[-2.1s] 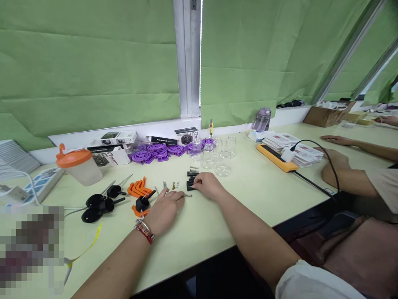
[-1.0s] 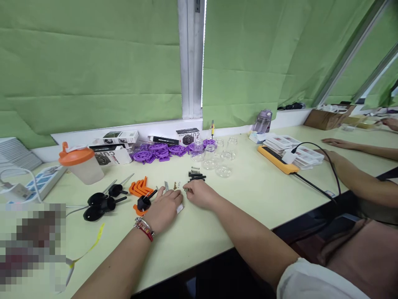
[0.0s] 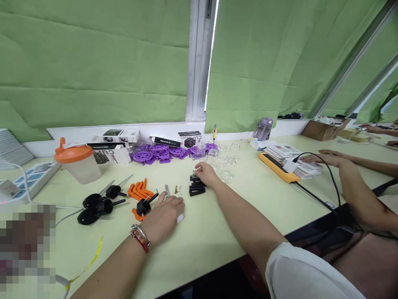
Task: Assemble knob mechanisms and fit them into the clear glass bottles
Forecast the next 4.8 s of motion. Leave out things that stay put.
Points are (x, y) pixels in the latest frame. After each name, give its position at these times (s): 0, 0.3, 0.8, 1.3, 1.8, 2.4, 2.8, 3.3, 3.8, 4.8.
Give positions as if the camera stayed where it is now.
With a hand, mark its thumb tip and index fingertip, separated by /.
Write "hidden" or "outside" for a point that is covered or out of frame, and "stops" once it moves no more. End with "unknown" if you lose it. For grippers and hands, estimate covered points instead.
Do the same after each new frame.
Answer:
black knob with metal rod: (143, 207) (143, 207) (143, 207) (144, 206) (145, 205) (157, 203) (161, 201) (154, 195) (137, 181) (131, 177)
orange plastic lever: (136, 215) (136, 215) (136, 215) (136, 215) (156, 215) (147, 227) (145, 218) (138, 214) (136, 197) (147, 209)
left hand: (179, 213)/(186, 212) (179, 214)/(186, 213) (176, 213)/(185, 212) (154, 196)/(160, 194) (154, 205)/(141, 212) (154, 211)/(159, 201) (161, 206)/(162, 196) (152, 201)/(155, 189) (137, 184)/(138, 181) (135, 178)/(130, 178)
right hand: (195, 172)/(195, 169) (196, 172)/(195, 169) (204, 173)/(199, 169) (202, 174)/(199, 170) (197, 171)/(192, 170) (167, 197)/(161, 195) (171, 196)/(163, 199) (174, 191)/(171, 195) (165, 194)/(162, 194) (156, 202)/(158, 198)

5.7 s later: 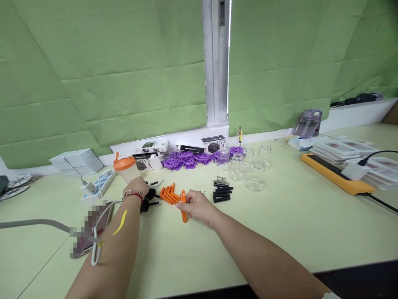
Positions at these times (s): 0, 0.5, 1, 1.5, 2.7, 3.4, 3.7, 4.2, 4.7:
black knob with metal rod: (152, 184) (148, 185) (148, 185) (148, 185) (148, 185) (148, 185) (147, 181) (144, 173) (140, 163)
orange plastic lever: (183, 206) (183, 218) (163, 183) hidden (157, 195) stops
left hand: (150, 187)/(145, 185) (180, 200)/(180, 201) (160, 186)/(161, 184) (160, 191)/(160, 190) (175, 226)/(162, 209) (180, 213)/(166, 195) (166, 199)/(160, 184) (153, 187)/(153, 182) (146, 166)/(143, 159)
right hand: (177, 205)/(185, 205) (179, 216)/(179, 209) (179, 213)/(177, 204) (178, 214)/(176, 208) (220, 209)/(234, 189) (215, 200)/(223, 179) (216, 200)/(222, 180) (215, 200)/(220, 181) (215, 197)/(217, 180)

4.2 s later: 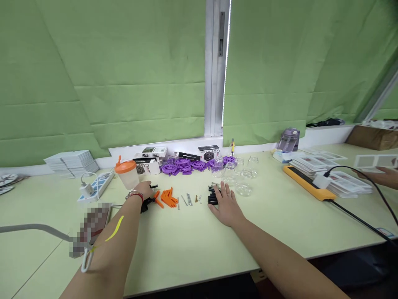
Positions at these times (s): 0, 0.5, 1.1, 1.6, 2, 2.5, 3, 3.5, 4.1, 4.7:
black knob with metal rod: (146, 175) (145, 166) (162, 185) (171, 226) (182, 233) stops
bunch of black plastic tubes: (212, 198) (212, 198) (212, 198) (212, 198) (216, 196) (221, 193) (221, 193) (221, 192) (223, 193) (212, 194)
left hand: (152, 190)/(152, 186) (149, 170)/(146, 162) (167, 186)/(160, 183) (176, 223)/(169, 227) (170, 206)/(176, 200) (188, 218)/(197, 204) (191, 220)/(195, 202) (191, 220)/(194, 200) (192, 215)/(193, 196) (202, 207)/(204, 192)
right hand: (210, 203)/(215, 186) (210, 200)/(213, 185) (198, 198)/(195, 193) (211, 199)/(211, 187) (207, 207)/(203, 196) (203, 216)/(197, 202) (201, 214)/(197, 199) (200, 212)/(197, 197) (198, 208)/(198, 194) (206, 197)/(209, 183)

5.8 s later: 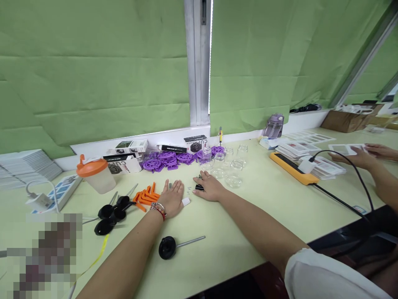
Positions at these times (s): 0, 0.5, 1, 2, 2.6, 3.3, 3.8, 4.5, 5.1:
orange plastic lever: (136, 200) (136, 200) (136, 200) (136, 200) (136, 200) (139, 191) stops
bunch of orange plastic levers: (148, 196) (148, 196) (148, 196) (148, 196) (146, 192) (152, 186) (153, 192) stops
left hand: (189, 199)/(185, 185) (189, 198)/(185, 184) (188, 196)/(184, 183) (187, 194)/(183, 178) (165, 204)/(156, 191) (168, 197)/(163, 186) (130, 214)/(130, 194) (135, 198)/(136, 189) (149, 200)/(150, 199)

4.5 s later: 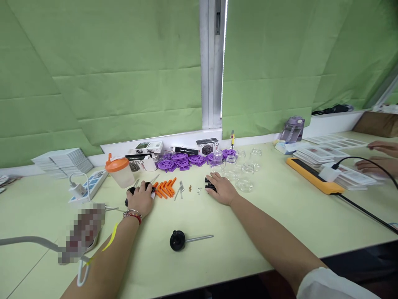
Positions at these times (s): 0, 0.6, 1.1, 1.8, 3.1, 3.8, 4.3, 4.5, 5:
black knob with metal rod: (178, 241) (178, 241) (182, 249) (182, 250) (172, 200) (167, 199) (172, 203) stops
left hand: (151, 193)/(152, 185) (163, 196)/(163, 194) (187, 231)/(186, 228) (190, 255)/(189, 237) (178, 207)/(175, 191) (178, 199)/(174, 197) (182, 200)/(179, 203) stops
right hand: (207, 189)/(207, 176) (197, 189)/(193, 188) (194, 191)/(193, 196) (196, 201)/(196, 203) (202, 196)/(200, 194) (203, 192)/(203, 190) (199, 195)/(202, 196) stops

